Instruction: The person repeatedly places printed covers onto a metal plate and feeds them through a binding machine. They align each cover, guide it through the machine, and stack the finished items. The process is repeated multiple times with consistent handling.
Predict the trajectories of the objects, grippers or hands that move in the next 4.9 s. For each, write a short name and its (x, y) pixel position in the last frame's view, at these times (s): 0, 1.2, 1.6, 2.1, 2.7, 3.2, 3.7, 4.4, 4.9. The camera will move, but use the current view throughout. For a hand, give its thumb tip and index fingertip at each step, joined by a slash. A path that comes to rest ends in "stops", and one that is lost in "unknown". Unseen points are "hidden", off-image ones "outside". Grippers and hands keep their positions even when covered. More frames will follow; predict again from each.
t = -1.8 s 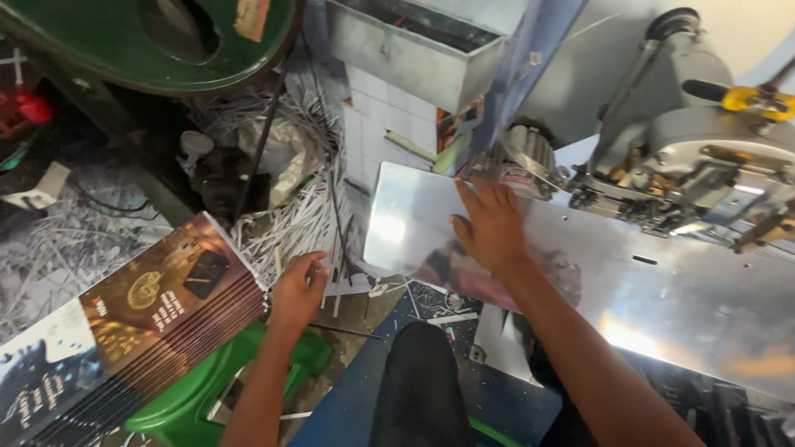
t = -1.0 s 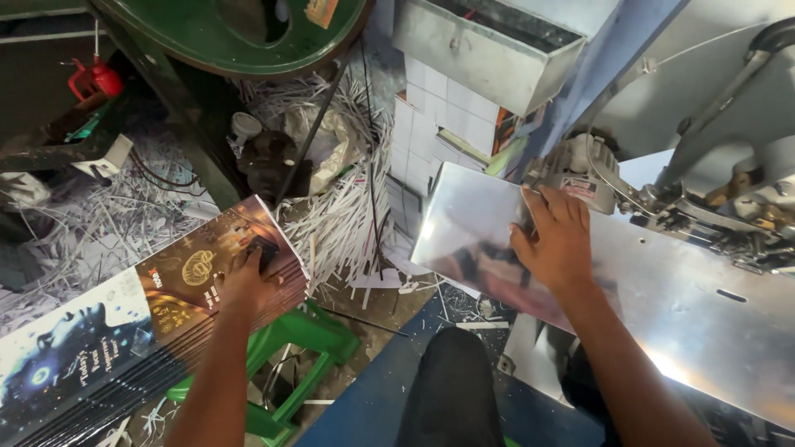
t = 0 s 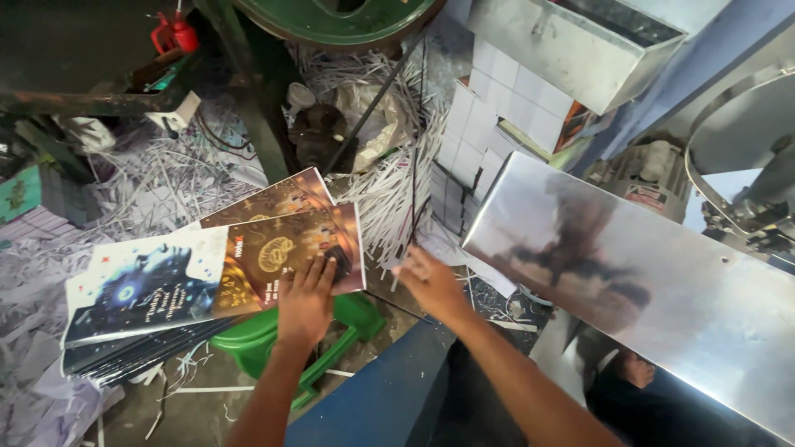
long blue-and-brown printed booklet: (221, 273) (240, 281) (241, 279) (280, 281) (319, 282) (321, 285) (321, 288) (316, 278) (318, 252)
left hand: (328, 292)/(329, 260) (322, 255)/(313, 212) (323, 253)/(304, 213) (361, 268)/(353, 230) (258, 245)/(258, 218) (222, 237)/(209, 224) (199, 287)/(180, 301) (177, 294)/(172, 298) (138, 267)/(137, 249)
right hand: (396, 272)/(408, 248) (380, 290)/(377, 274) (380, 290)/(399, 250) (413, 315)/(408, 321) (451, 322)/(441, 326) (456, 324)/(449, 332) (456, 312)/(454, 322) (459, 295)/(458, 306) (489, 265)/(466, 273)

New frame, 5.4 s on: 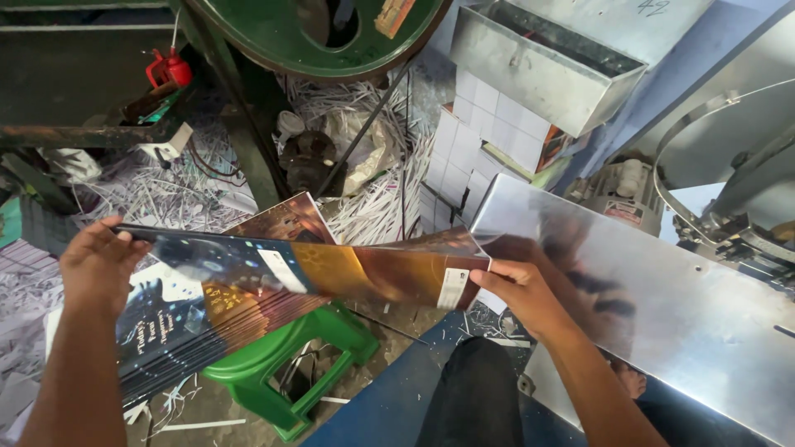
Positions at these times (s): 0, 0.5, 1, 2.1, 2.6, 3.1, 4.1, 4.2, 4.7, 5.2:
long blue-and-brown printed booklet: (301, 267) (320, 185) (416, 194) (516, 246) (555, 266) (583, 276) (591, 284) (599, 288) (636, 306) (662, 319)
left hand: (110, 232)/(115, 222) (117, 93)/(117, 91) (279, 92)/(280, 76) (406, 143)/(409, 132) (436, 155)/(441, 144) (458, 162)/(464, 149) (464, 172)/(467, 153) (471, 173)/(472, 154) (506, 185)/(502, 166) (522, 195)/(516, 174)
right hand: (478, 278)/(465, 273) (524, 250)/(520, 249) (602, 235)/(592, 222) (720, 297)/(719, 320) (773, 327)/(777, 343) outside outside outside outside outside

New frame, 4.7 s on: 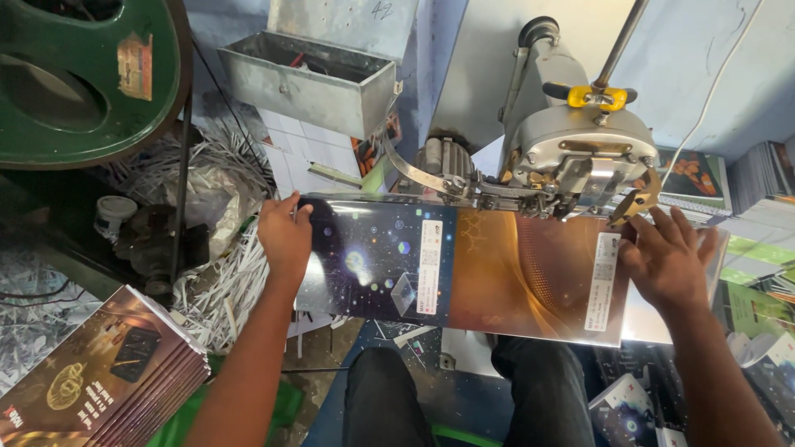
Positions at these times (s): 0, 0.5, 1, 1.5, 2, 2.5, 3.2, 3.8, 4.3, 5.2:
long blue-and-brown printed booklet: (453, 267) (474, 269) (507, 271) (520, 273) (533, 276) (562, 277) (582, 278) (612, 280) (635, 282) (697, 285)
left hand: (308, 208)/(297, 192) (325, 212)/(312, 194) (357, 212)/(345, 195) (370, 212)/(356, 193) (376, 227)/(372, 211) (403, 232)/(401, 214) (421, 233)/(419, 216) (450, 247)/(452, 219) (470, 248)/(475, 220) (519, 258)/(527, 224)
right hand: (627, 246)/(636, 219) (647, 248)/(652, 218) (684, 247)/(690, 225) (704, 260)/(708, 251) (697, 250)/(703, 229) (576, 246)/(586, 215) (594, 248)/(604, 215) (577, 248)/(584, 212) (598, 247)/(604, 213) (576, 248)/(586, 211)

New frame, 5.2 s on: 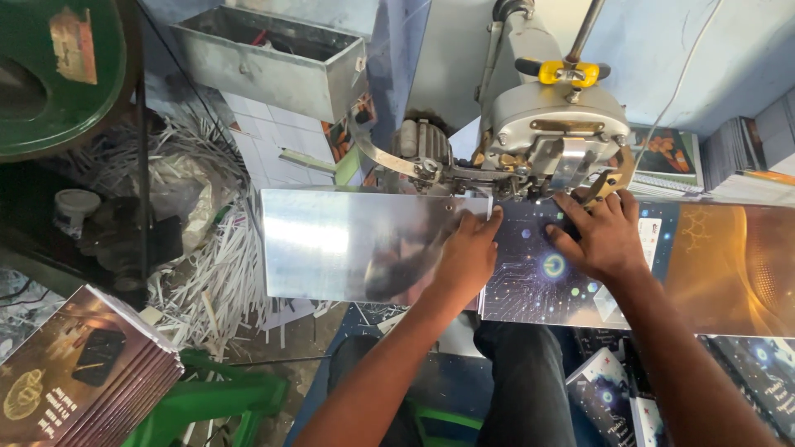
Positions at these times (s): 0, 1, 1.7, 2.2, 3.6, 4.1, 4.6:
long blue-and-brown printed booklet: (668, 267) (686, 263) (699, 275) (776, 312) (779, 424) (794, 426) (794, 426)
left hand: (494, 245)/(501, 210) (503, 244)/(510, 208) (506, 246)/(515, 211) (503, 243)/(510, 209) (503, 244)/(509, 209) (501, 248)/(506, 213) (491, 249)/(478, 223)
right hand: (551, 233)/(560, 195) (578, 231)/(589, 206) (711, 262)/(697, 207) outside (760, 415)/(788, 384) (790, 341)/outside (664, 263)/(687, 227)

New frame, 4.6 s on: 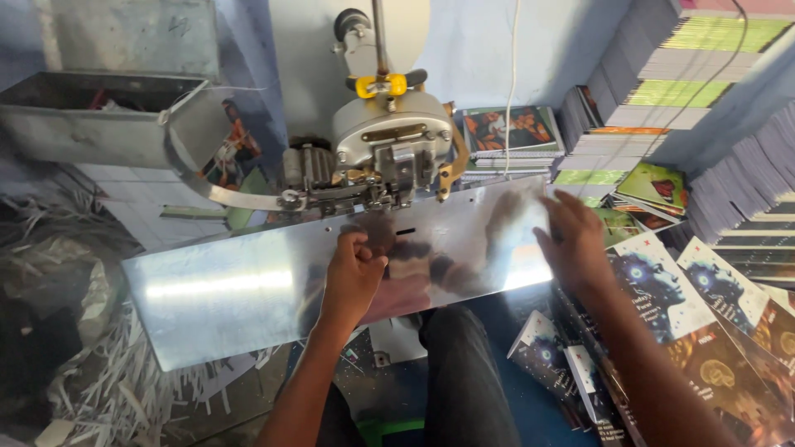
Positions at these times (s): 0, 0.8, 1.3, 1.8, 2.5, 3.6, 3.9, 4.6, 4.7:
left hand: (385, 260)/(367, 237) (294, 292)/(284, 276) (203, 338)/(176, 312) (126, 406)/(97, 390) outside outside outside outside/(9, 446) outside
right hand: (536, 234)/(544, 198) (332, 296)/(310, 270) (239, 291)/(209, 259) (204, 285)/(200, 245) (199, 284)/(194, 246) outside/(124, 403) outside outside outside

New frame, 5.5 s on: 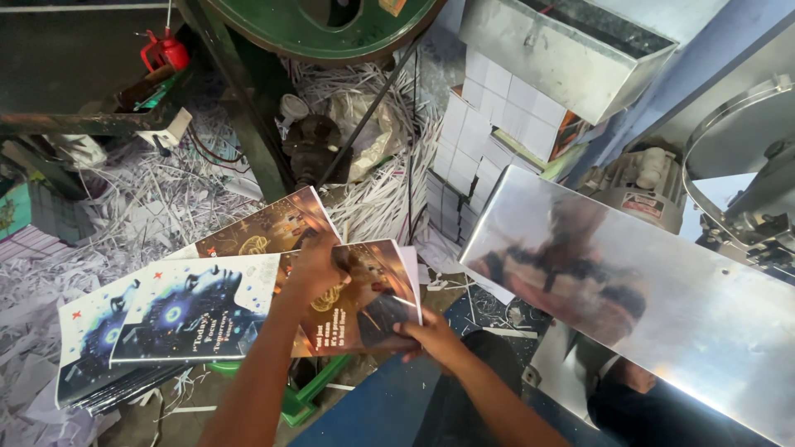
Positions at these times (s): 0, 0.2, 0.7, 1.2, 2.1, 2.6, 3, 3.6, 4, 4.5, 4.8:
long blue-and-brown printed booklet: (272, 304) (282, 304) (333, 305) (337, 309) (341, 302) (341, 276) (320, 297) (318, 236) (361, 174) (473, 181) (500, 195)
left hand: (344, 278)/(336, 241) (359, 283)/(353, 245) (287, 264)/(286, 245) (241, 264)/(227, 242) (192, 298)/(186, 305) (155, 278)/(161, 246) (148, 244)/(146, 218) (116, 180)/(106, 164) (178, 99)/(169, 78) (321, 82)/(318, 66) (358, 100)/(358, 85)
right hand: (399, 326)/(397, 308) (410, 328)/(403, 333) (465, 347)/(456, 351) (468, 348)/(459, 352) (477, 332)/(469, 335) (507, 304)/(483, 315) (510, 322)/(502, 321) (535, 314)/(530, 321) (571, 251)/(559, 244) (654, 251)/(637, 238) (665, 256)/(652, 258)

